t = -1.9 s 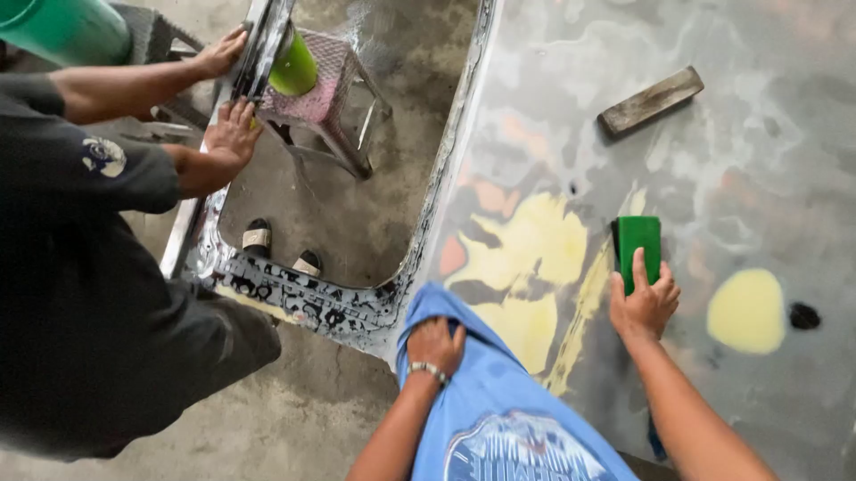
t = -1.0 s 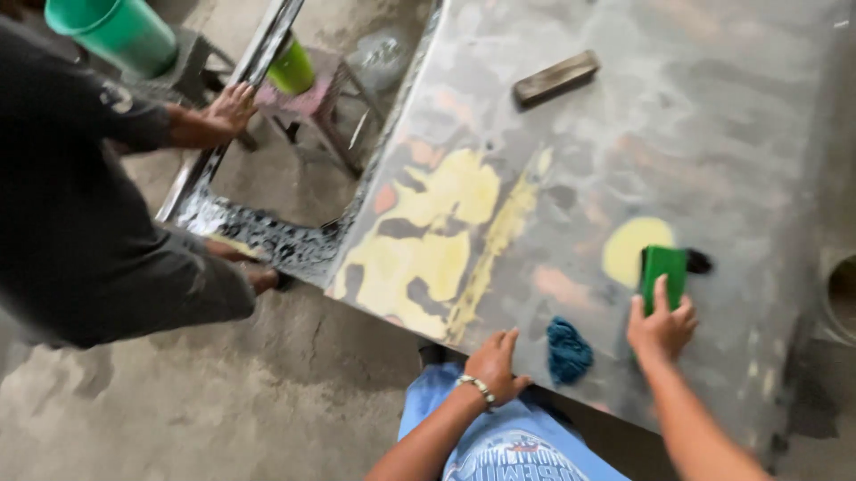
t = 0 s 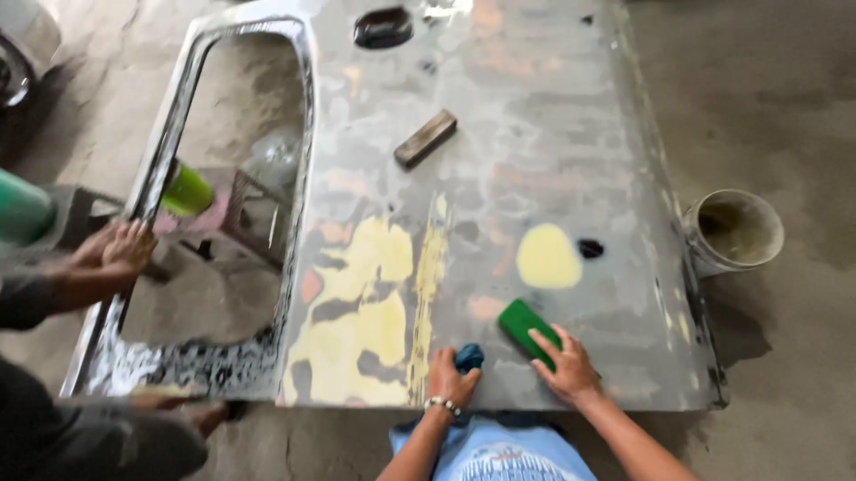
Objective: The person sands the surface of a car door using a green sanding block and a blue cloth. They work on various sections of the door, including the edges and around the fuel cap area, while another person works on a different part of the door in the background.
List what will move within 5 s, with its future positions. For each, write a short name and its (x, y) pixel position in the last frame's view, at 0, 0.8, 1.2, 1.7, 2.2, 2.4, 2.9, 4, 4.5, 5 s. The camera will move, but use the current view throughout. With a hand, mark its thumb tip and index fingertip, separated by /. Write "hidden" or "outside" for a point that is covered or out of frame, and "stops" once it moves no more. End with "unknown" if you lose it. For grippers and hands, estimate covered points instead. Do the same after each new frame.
green sanding block: (532, 335) (501, 354) (586, 274) (554, 246) (550, 283) (603, 288) (612, 348) (668, 343) (663, 292) (644, 174)
blue cloth: (468, 357) (457, 364) (521, 343) (533, 321) (535, 331) (533, 338) (592, 394) (649, 365) (656, 355) (654, 358)
left hand: (476, 371)/(459, 358) (463, 380)/(450, 355) (525, 365)/(494, 333) (535, 349)/(500, 322) (536, 358)/(498, 325) (531, 363)/(492, 327) (581, 403)/(548, 369) (630, 378)/(580, 364) (640, 376)/(586, 358) (649, 392)/(602, 374)
right hand: (534, 362)/(535, 330) (505, 390)/(509, 352) (574, 309)/(586, 279) (569, 278)/(562, 250) (574, 302)/(567, 273) (605, 327)/(606, 295) (629, 385)/(624, 348) (692, 382)/(676, 346) (683, 327)/(670, 292) (654, 206)/(646, 177)

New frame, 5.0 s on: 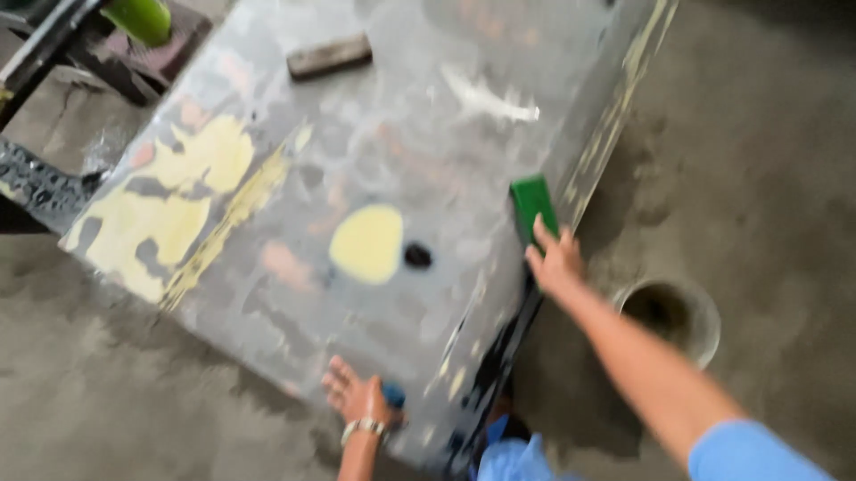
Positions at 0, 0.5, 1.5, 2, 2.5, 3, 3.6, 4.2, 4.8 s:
green sanding block: (535, 214) (484, 332) (591, 125) (607, 70) (619, 12) (664, 15) (692, 22) (696, 13) (698, 24)
blue cloth: (391, 395) (404, 392) (583, 181) (601, 121) (622, 59) (636, 52) (646, 56) (639, 52) (639, 48)
left hand: (402, 421)/(378, 385) (419, 409)/(388, 378) (587, 185)/(573, 173) (612, 115)/(590, 115) (631, 54)/(608, 66) (653, 55)/(625, 55) (670, 57)/(633, 58) (661, 49)/(628, 49) (661, 46)/(631, 49)
right hand: (528, 253)/(535, 219) (510, 360)/(490, 327) (602, 164)/(597, 126) (620, 106)/(613, 71) (632, 46)/(624, 17) (684, 40)/(671, 10) (718, 39)/(695, 12) (721, 33)/outside (709, 48)/(693, 7)

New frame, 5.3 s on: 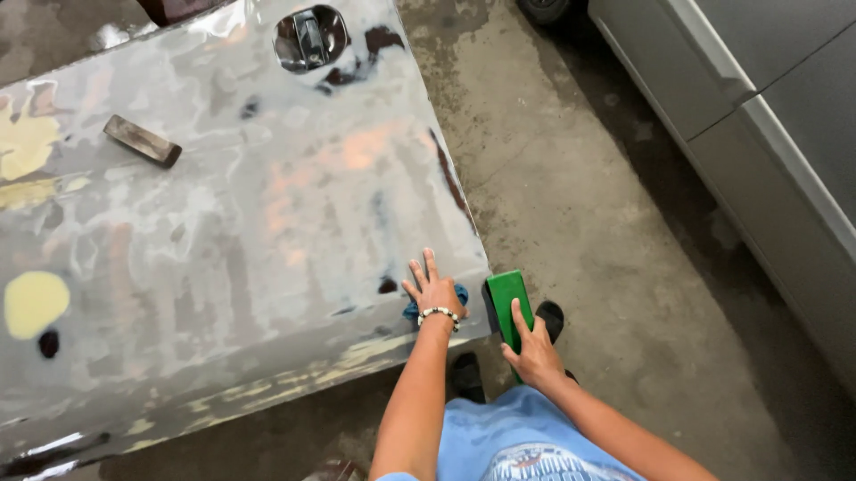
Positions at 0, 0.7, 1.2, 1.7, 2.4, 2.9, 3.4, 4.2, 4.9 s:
green sanding block: (511, 311) (503, 291) (505, 312) (519, 323) (521, 324) (514, 324) (496, 290) (473, 232) (460, 189)
blue cloth: (449, 297) (450, 299) (449, 299) (454, 298) (429, 305) (426, 312) (427, 329) (435, 283) (434, 284)
left hand: (467, 316)/(449, 291) (463, 314)/(448, 289) (462, 315)/(448, 290) (474, 302)/(453, 263) (473, 294)/(474, 248) (468, 298)/(469, 257) (470, 307)/(454, 261) (449, 251)/(430, 233) (450, 251)/(430, 235)
right hand: (502, 343)/(516, 295) (493, 315)/(504, 261) (493, 334)/(502, 278) (508, 341)/(521, 288) (514, 343)/(525, 291) (507, 344)/(519, 289) (494, 314)/(496, 261) (494, 262)/(466, 215) (476, 208)/(448, 169)

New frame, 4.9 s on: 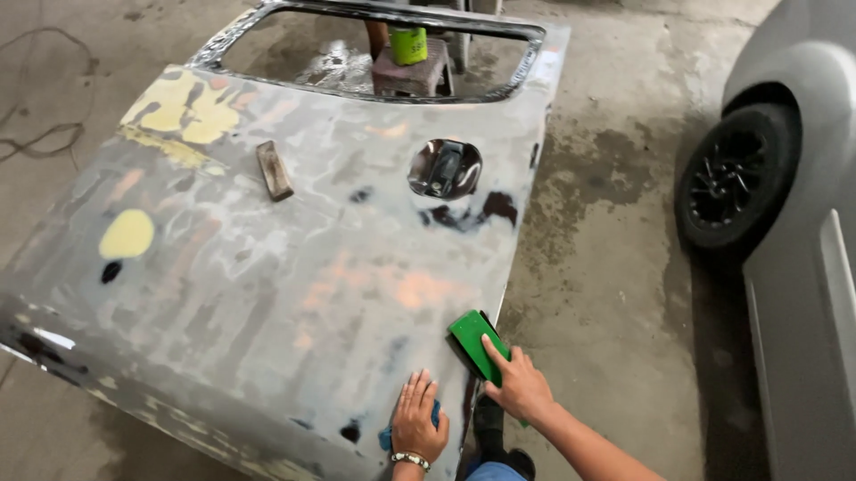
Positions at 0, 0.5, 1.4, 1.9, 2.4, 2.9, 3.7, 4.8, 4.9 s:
green sanding block: (486, 358) (490, 323) (530, 248) (512, 316) (507, 377) (505, 370) (495, 382) (462, 321) (486, 298)
blue cloth: (405, 429) (401, 425) (411, 446) (419, 434) (438, 425) (428, 404) (445, 371) (413, 390) (406, 411)
left hand: (440, 407)/(433, 379) (438, 405)/(432, 377) (444, 410)/(430, 387) (443, 400)/(427, 379) (452, 418)/(410, 403) (439, 409)/(414, 389) (457, 365)/(448, 361) (430, 377)/(418, 385) (419, 399)/(408, 406)
right hand: (489, 385)/(486, 333) (496, 353)/(484, 309) (530, 271)/(525, 231) (533, 343)/(506, 303) (522, 400)/(502, 348) (518, 401)/(492, 351) (506, 414)/(474, 368) (472, 346)/(448, 318) (487, 325)/(466, 289)

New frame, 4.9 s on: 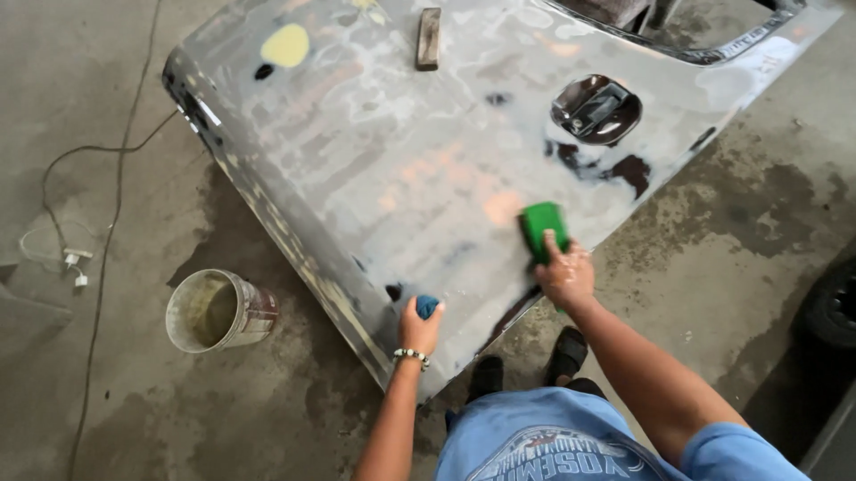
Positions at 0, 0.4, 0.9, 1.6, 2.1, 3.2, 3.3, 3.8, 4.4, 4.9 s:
green sanding block: (548, 249) (482, 291) (518, 246) (485, 259) (554, 199) (551, 209) (551, 208) (554, 205) (413, 360) (459, 265)
blue cloth: (427, 306) (424, 320) (412, 326) (404, 349) (409, 347) (414, 347) (414, 350) (415, 348) (405, 376) (389, 393)
left hand: (443, 302)/(430, 304) (435, 324)/(415, 313) (424, 320)/(397, 306) (411, 337)/(388, 337) (421, 335)/(404, 338) (428, 341)/(415, 345) (427, 343)/(414, 343) (428, 342)/(415, 345) (409, 366)/(405, 366) (386, 382)/(387, 383)
right hand: (535, 273)/(533, 232) (490, 320)/(477, 282) (510, 270)/(514, 233) (485, 286)/(482, 248) (537, 217)/(548, 182) (535, 221)/(550, 190) (519, 223)/(548, 190) (537, 219)/(551, 186) (415, 381)/(394, 353) (449, 277)/(447, 246)

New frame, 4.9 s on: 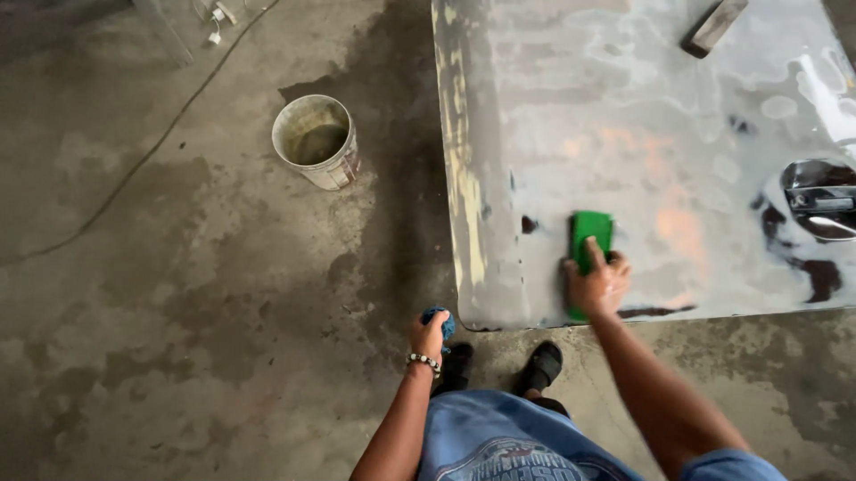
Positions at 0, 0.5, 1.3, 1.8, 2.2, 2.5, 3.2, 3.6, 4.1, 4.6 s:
green sanding block: (588, 262) (470, 304) (490, 313) (492, 281) (496, 298) (502, 300) (519, 327) (563, 320) (649, 318) (690, 318)
blue cloth: (439, 322) (447, 333) (442, 338) (435, 346) (435, 343) (439, 340) (452, 314) (497, 314) (568, 305) (615, 298)
left hand: (444, 312)/(441, 312) (442, 314)/(446, 317) (436, 321)/(437, 326) (433, 329)/(427, 338) (431, 325)/(427, 333) (434, 324)/(435, 325) (465, 311)/(445, 303) (511, 310)/(495, 295) (582, 310)/(562, 291) (631, 305)/(614, 285)
right hand: (570, 266)/(592, 239) (457, 339)/(451, 300) (487, 338)/(471, 307) (488, 311)/(469, 278) (488, 324)/(473, 292) (496, 329)/(495, 291) (519, 353)/(518, 310) (558, 342)/(567, 305) (636, 340)/(643, 303) (680, 344)/(692, 302)

